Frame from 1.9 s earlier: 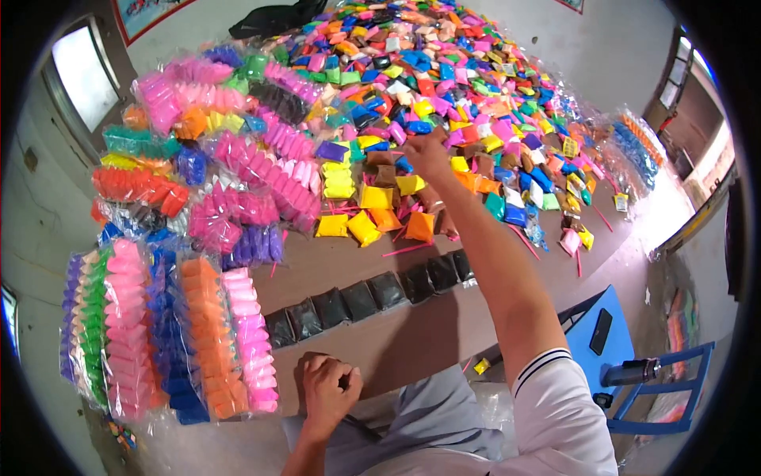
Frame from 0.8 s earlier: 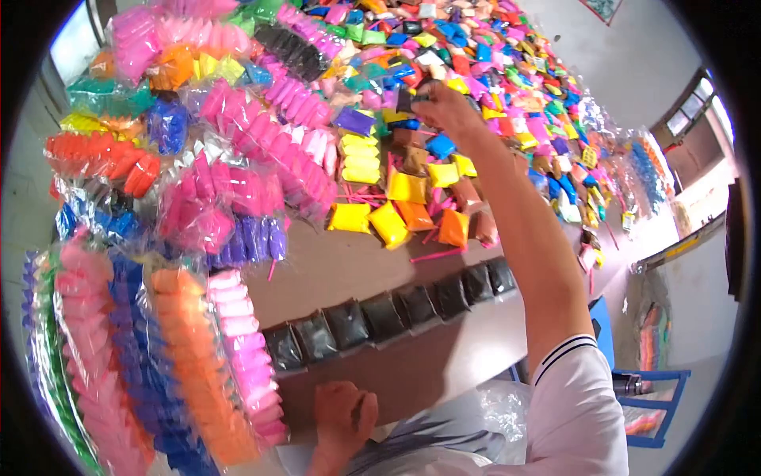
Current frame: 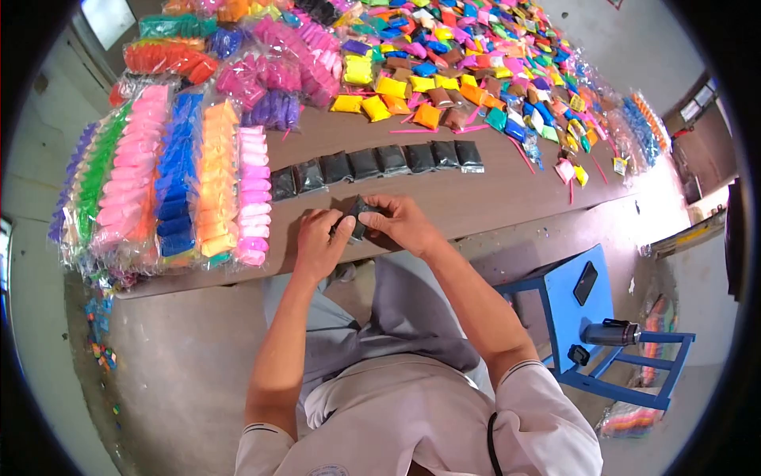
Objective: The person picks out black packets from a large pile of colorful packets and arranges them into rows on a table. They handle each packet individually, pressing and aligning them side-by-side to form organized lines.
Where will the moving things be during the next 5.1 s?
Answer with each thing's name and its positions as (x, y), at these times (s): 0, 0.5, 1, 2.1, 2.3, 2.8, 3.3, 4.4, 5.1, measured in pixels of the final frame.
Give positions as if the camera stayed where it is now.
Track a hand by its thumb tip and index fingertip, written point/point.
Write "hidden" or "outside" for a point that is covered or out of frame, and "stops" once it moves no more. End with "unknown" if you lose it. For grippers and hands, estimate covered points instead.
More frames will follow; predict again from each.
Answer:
black packet: (360, 218) (353, 211) (352, 203) (505, 151) (485, 152) stops
black packet: hidden hidden hidden hidden hidden hidden (453, 45) (370, 204) (357, 216)
right hand: (359, 217)/(355, 208) (363, 207)/(366, 216) (349, 211)/(355, 219) (498, 147)/(505, 132) (480, 155)/(484, 137) (479, 95)/(477, 92) (459, 40)/(456, 38) (375, 207)/(370, 203) (358, 218)/(353, 217)

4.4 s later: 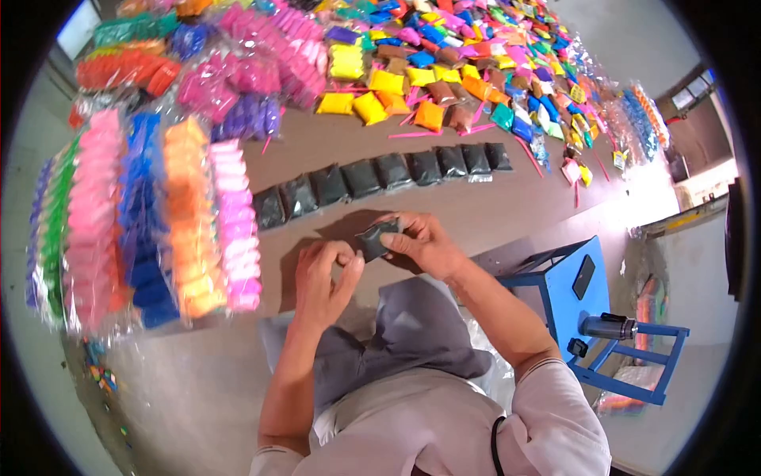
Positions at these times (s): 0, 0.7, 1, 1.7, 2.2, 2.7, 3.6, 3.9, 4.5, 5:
black packet: (378, 239) (361, 251) (368, 256) (365, 258) (364, 258) (383, 258) (516, 156) (506, 155) (519, 159) (519, 159)
right hand: (383, 239)/(375, 234) (364, 255)/(358, 251) (361, 254)/(357, 247) (362, 255)/(354, 245) (370, 257)/(362, 245) (387, 263)/(379, 248) (510, 160)/(518, 136) (497, 163)/(495, 141) (451, 173)/(449, 147) (413, 175)/(412, 142)

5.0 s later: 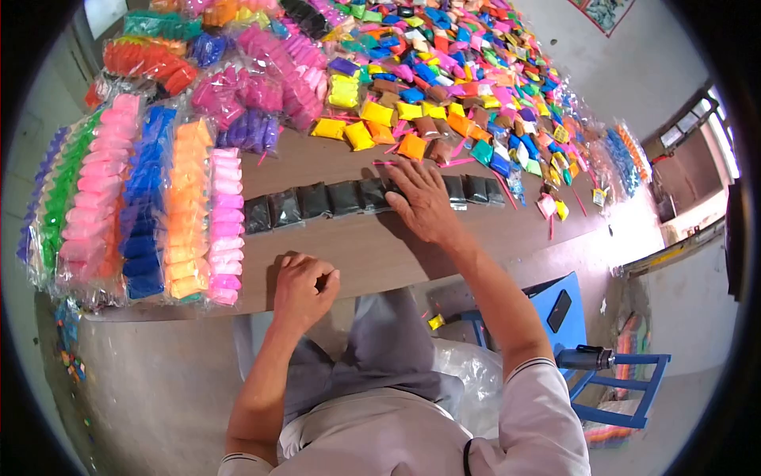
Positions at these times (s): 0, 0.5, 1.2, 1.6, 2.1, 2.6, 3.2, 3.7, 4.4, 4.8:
black packet: hidden hidden hidden hidden hidden hidden hidden (405, 49) (342, 256) (333, 267)
right hand: (390, 197)/(393, 167) (366, 198)/(368, 172) (277, 212)/(282, 176) (244, 223)/(251, 194) (374, 104)/(371, 93) (412, 48)/(415, 51) (394, 45)/(413, 52) (410, 49)/(413, 53) (345, 267)/(347, 252) (336, 257)/(336, 257)

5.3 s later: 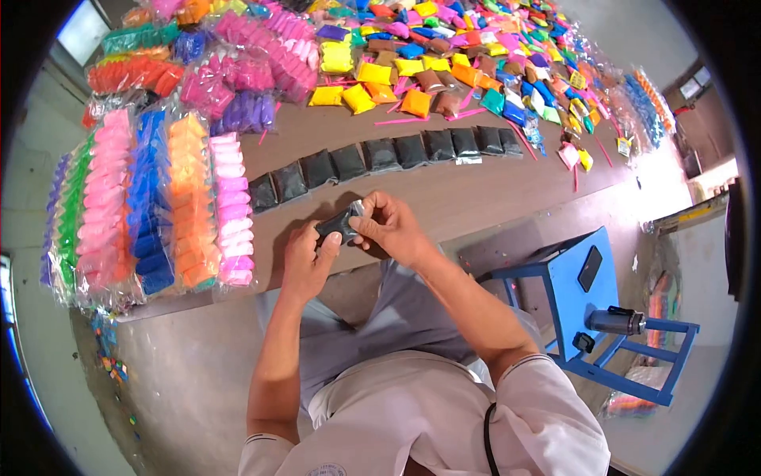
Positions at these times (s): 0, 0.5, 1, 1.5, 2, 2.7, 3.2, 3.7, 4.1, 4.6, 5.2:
black packet: (339, 225) (340, 227) (337, 230) (336, 230) (367, 198) stops
black packet: hidden hidden hidden hidden hidden hidden hidden hidden hidden (468, 5) (476, 18)
left hand: (337, 235)/(330, 235) (335, 238)/(326, 241) (330, 237)/(325, 240) (333, 236)/(325, 238) (337, 240)/(334, 237) (339, 241)/(337, 240) (339, 242)/(336, 240) (333, 229)/(329, 240) (330, 218)/(327, 235) (331, 233)/(322, 252) (341, 211)/(336, 225)
right hand: (352, 224)/(355, 213) (343, 234)/(337, 234) (343, 235)/(338, 223) (343, 238)/(338, 227) (371, 224)/(375, 183) (367, 235)/(371, 195) (395, 208)/(394, 184) (497, 50)/(494, 45) (486, 17)/(482, 16) (462, 2)/(471, 11) (472, 23)/(469, 18)

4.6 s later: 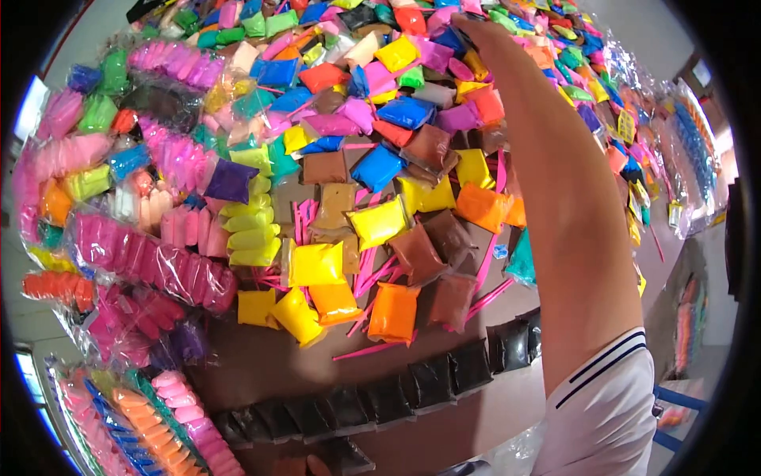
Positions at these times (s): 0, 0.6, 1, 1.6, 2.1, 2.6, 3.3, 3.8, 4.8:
black packet: (466, 24) (510, 107) outside outside outside outside outside outside (385, 452)
left hand: (311, 455)/(308, 468) (314, 458)/(312, 467) outside outside outside outside outside outside outside
right hand: (456, 21)/(473, 34) (507, 135)/(495, 107) outside outside outside outside outside outside (387, 470)/(406, 458)

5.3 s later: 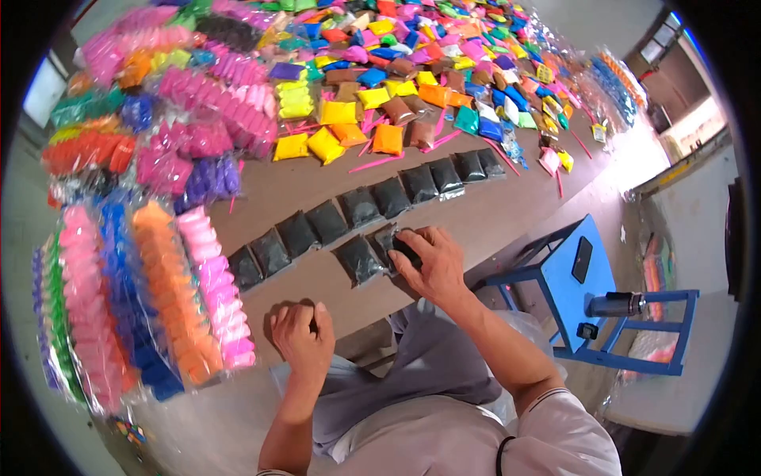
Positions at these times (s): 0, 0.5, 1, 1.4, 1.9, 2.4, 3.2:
left hand: (320, 306)/(314, 318) (332, 313)/(324, 327) (323, 307)/(320, 323) (324, 305)/(316, 311) (335, 308)/(330, 312) (348, 322)/(344, 330) (378, 357)/(375, 362)
right hand: (397, 254)/(403, 236) (413, 245)/(420, 237) (436, 241)/(438, 243) (439, 240)/(435, 248) (437, 235)/(438, 251) (435, 232)/(435, 242) (437, 234)/(438, 240)

